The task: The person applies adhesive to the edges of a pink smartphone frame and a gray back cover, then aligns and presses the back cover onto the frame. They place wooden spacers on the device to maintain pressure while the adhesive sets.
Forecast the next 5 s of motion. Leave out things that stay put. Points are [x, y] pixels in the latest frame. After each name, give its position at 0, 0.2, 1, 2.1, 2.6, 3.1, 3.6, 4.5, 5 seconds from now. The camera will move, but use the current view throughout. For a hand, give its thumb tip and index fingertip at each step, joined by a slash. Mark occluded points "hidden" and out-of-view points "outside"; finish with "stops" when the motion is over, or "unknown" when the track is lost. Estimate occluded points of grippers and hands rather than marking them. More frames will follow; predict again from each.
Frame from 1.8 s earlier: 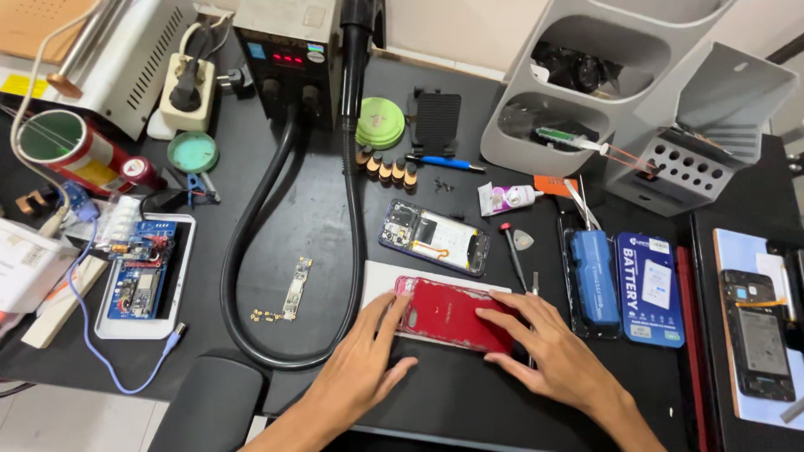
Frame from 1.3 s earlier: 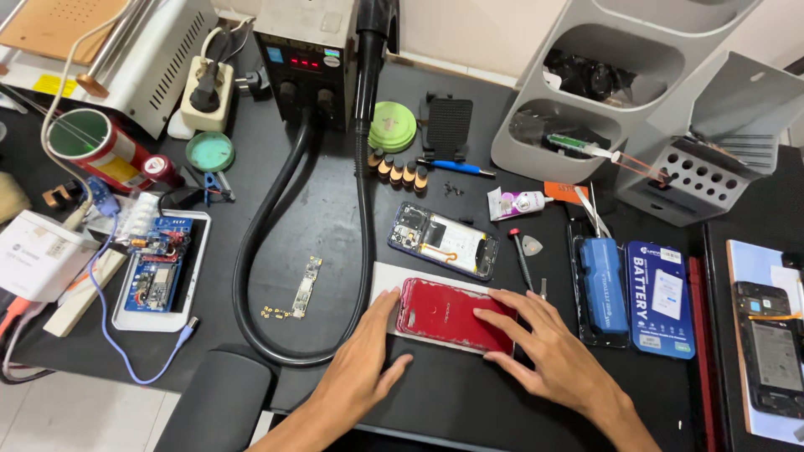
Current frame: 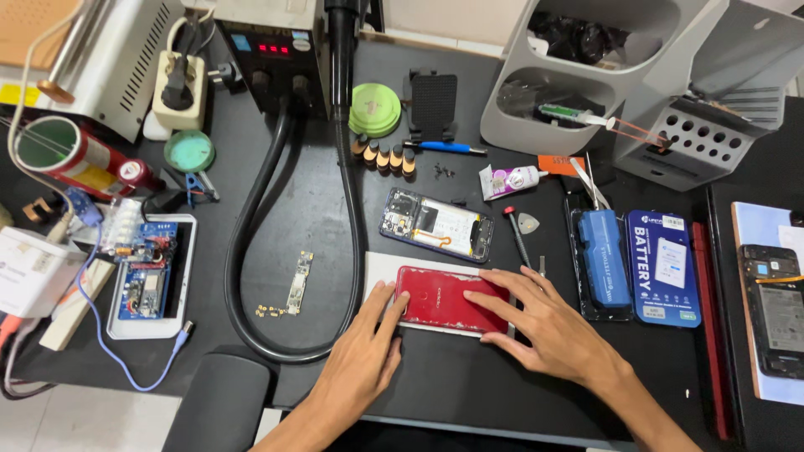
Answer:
red smartphone: [451, 301] [451, 299] [457, 304] [464, 303] [474, 292] [483, 305] [479, 333] [394, 308] [382, 323]
small bronze clamp with black knob: [408, 162] [408, 162] [408, 162] [408, 162] [408, 162] [408, 162] [408, 162] [407, 170] [422, 173]
left hand: [397, 341]/[403, 295] [398, 340]/[401, 290] [428, 324]/[410, 295] [464, 354]/[471, 284] [434, 301]/[457, 268] [444, 315]/[470, 276] [472, 349]/[486, 321] [402, 285]/[414, 255] [370, 314]/[387, 286]
right hand: [486, 341]/[471, 294] [486, 339]/[472, 291] [503, 345]/[496, 295] [488, 342]/[499, 300] [512, 323]/[520, 299] [525, 335]/[543, 322] [493, 345]/[498, 326] [408, 177]/[407, 160] [428, 182]/[428, 163]

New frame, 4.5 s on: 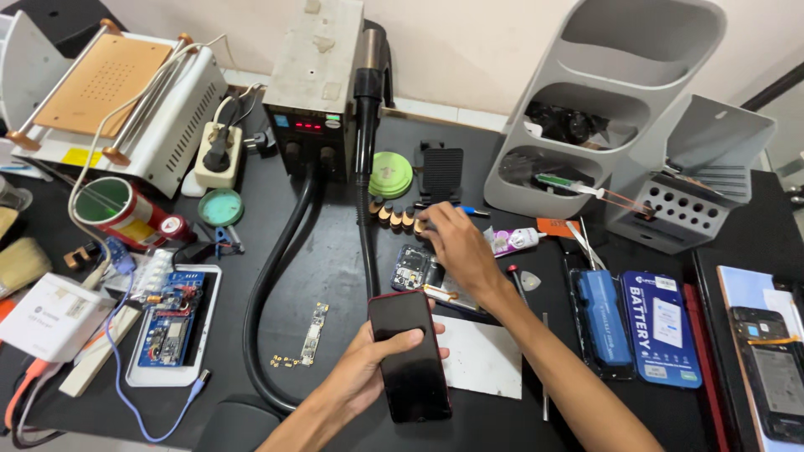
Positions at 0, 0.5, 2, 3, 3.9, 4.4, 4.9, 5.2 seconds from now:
red smartphone: [410, 358] [398, 372] [493, 413] [470, 373] [453, 365] stops
left hand: [418, 335]/[428, 306] [388, 363]/[403, 336] outside/[469, 442] [455, 397]/[460, 384] [442, 381]/[446, 366] stops
right hand: [422, 233]/[422, 218] [442, 238]/[442, 221] outside/[485, 444] [500, 417]/[496, 397] [483, 384]/[481, 376] [480, 385]/[478, 374] [478, 388]/[477, 374] [485, 384]/[478, 370]

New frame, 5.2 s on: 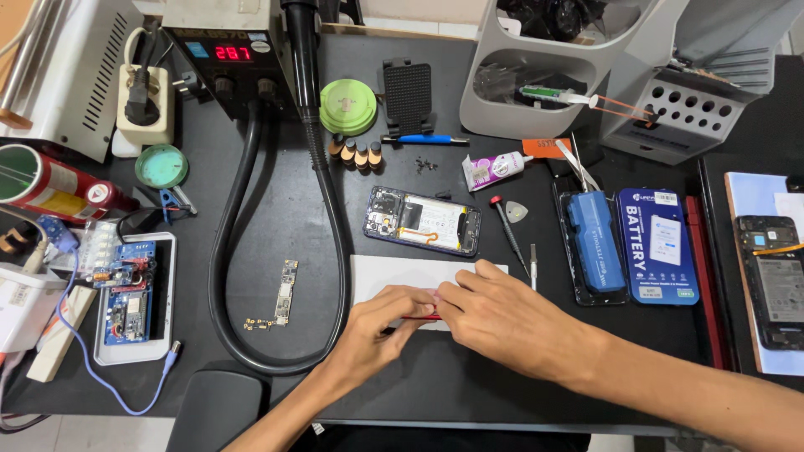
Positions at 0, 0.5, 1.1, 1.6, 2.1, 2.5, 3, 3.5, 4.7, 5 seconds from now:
red smartphone: [430, 310] [429, 310] [428, 309] [431, 307] [435, 307] [443, 308] [445, 310] [442, 310] [417, 300] [419, 293]
small bronze clamp with black knob: hidden hidden hidden hidden hidden hidden hidden hidden [483, 286] [509, 245]
left hand: [422, 322]/[427, 310] [421, 322]/[426, 308] [425, 324]/[426, 305] [425, 324]/[427, 303] [422, 325]/[427, 307] [426, 324]/[425, 313] [423, 333]/[430, 301] [412, 328]/[426, 293] [414, 276]/[416, 255] [425, 259]/[433, 242]
right hand: [464, 324]/[457, 310] [451, 323]/[455, 316] [456, 332]/[446, 308] [451, 333]/[451, 315] [472, 334]/[445, 305] [460, 332]/[457, 305] [464, 331]/[465, 308] [464, 333]/[462, 308] [440, 295]/[451, 303] [498, 259]/[481, 248]

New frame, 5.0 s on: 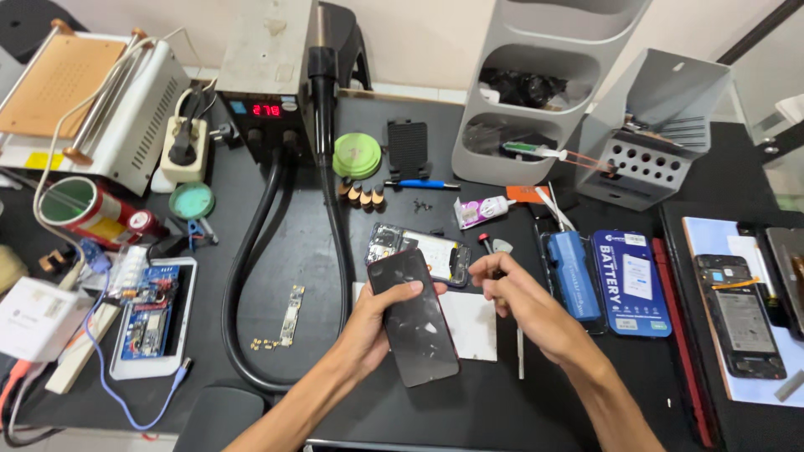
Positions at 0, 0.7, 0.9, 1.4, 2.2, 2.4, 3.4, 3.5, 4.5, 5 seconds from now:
red smartphone: [413, 318] [412, 338] [412, 339] [413, 336] [411, 332] [409, 317] [410, 319] [408, 320] [370, 282] [368, 285]
small bronze clamp with black knob: [495, 275] [461, 280] [451, 284] [439, 290] [429, 289] [437, 291] [436, 296] [433, 298] [380, 234] [369, 238]
left hand: [419, 286]/[426, 272] [421, 304]/[432, 295] [423, 307]/[434, 292] [424, 311]/[436, 299] [426, 310]/[432, 292] [428, 313]/[428, 284] [429, 319]/[428, 287] [430, 319]/[427, 290] [394, 289]/[401, 266] [389, 293]/[396, 269]
right hand: [486, 287]/[470, 278] [456, 297]/[453, 272] [455, 298]/[448, 272] [442, 302]/[445, 279] [438, 305]/[437, 280] [443, 289]/[453, 305] [446, 297]/[453, 304] [438, 291]/[450, 301] [410, 207]/[410, 198] [389, 212]/[394, 197]

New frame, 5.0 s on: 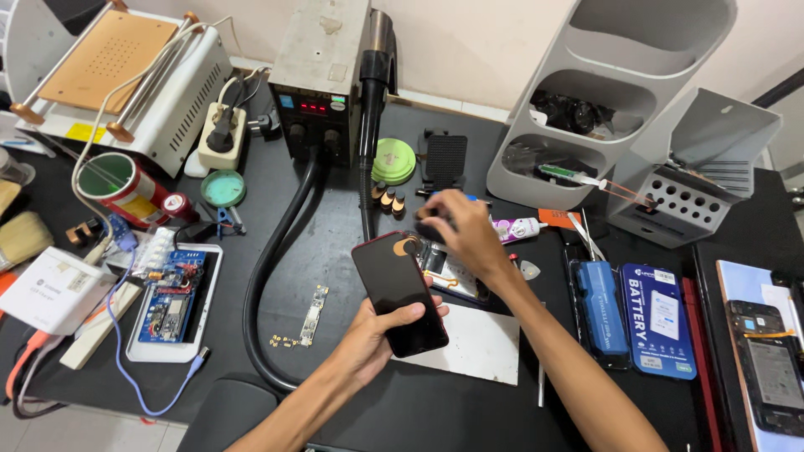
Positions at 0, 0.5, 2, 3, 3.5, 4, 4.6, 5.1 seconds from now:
red smartphone: [400, 295] [418, 310] [418, 305] [382, 266] [406, 302] [393, 301] [454, 346] [472, 351]
small bronze clamp with black knob: [404, 247] [432, 267] [441, 275] [370, 211] [399, 248] [335, 257] [403, 313] [438, 306]
small bronze clamp with black knob: [426, 217] [461, 301] [443, 297] [400, 245] [433, 293] [375, 279] [405, 336] [438, 330]
small bronze clamp with black knob: [398, 206] [398, 206] [398, 206] [442, 217] [495, 323] [485, 310] [473, 296] [473, 296]
left hand: [422, 306]/[427, 282] [439, 330]/[447, 305] [429, 320]/[427, 301] [413, 290]/[414, 269] [439, 343]/[432, 291] [410, 322]/[417, 292] [487, 409]/[495, 381] [460, 397]/[464, 381]
right hand: [423, 223]/[429, 208] [478, 320]/[474, 298] [454, 308]/[452, 327] [436, 227]/[439, 206] [500, 338]/[505, 312] [473, 367]/[476, 325] [492, 371]/[503, 354] [496, 387]/[509, 385]

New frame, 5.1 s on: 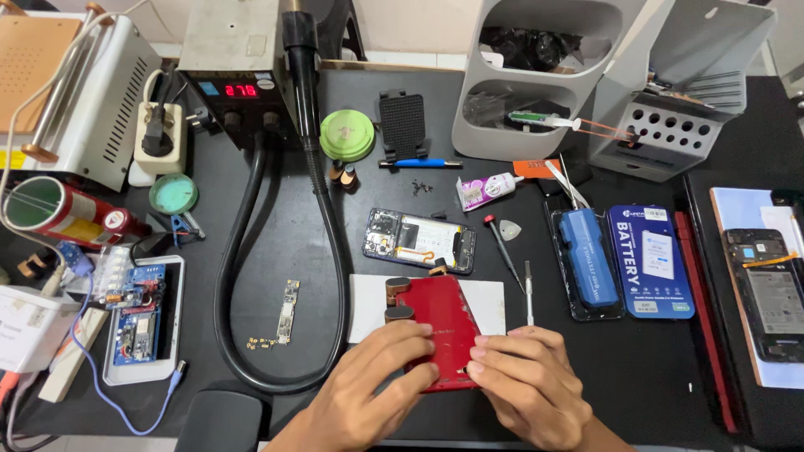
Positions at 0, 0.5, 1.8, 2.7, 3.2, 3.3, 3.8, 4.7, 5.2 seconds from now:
red smartphone: [436, 333] [445, 354] [445, 363] [431, 357] [420, 343] [413, 342] [428, 328] [411, 330] [404, 336]
small bronze clamp with black knob: [397, 290] [396, 298] [398, 325] [398, 370] [399, 394] [399, 397] [469, 298] [432, 388] [412, 395]
small bronze clamp with black knob: [398, 315] [398, 337] [397, 344] [397, 366] [396, 378] [396, 380] [421, 301] [393, 363] [379, 363]
left hand: [428, 381]/[426, 367] [438, 406]/[423, 396] [437, 400]/[446, 367] [435, 369]/[437, 342] [436, 353]/[448, 320] [424, 336]/[430, 305] [393, 356]/[395, 340] [395, 308]/[405, 289] [394, 300]/[403, 287]
right hand: [468, 365]/[477, 363] [486, 415]/[523, 405] [483, 383]/[497, 379] [454, 358]/[448, 340] [438, 350]/[441, 301] [433, 356]/[449, 275] [484, 331]/[474, 319] [447, 344]/[434, 309] [438, 287]/[439, 253]

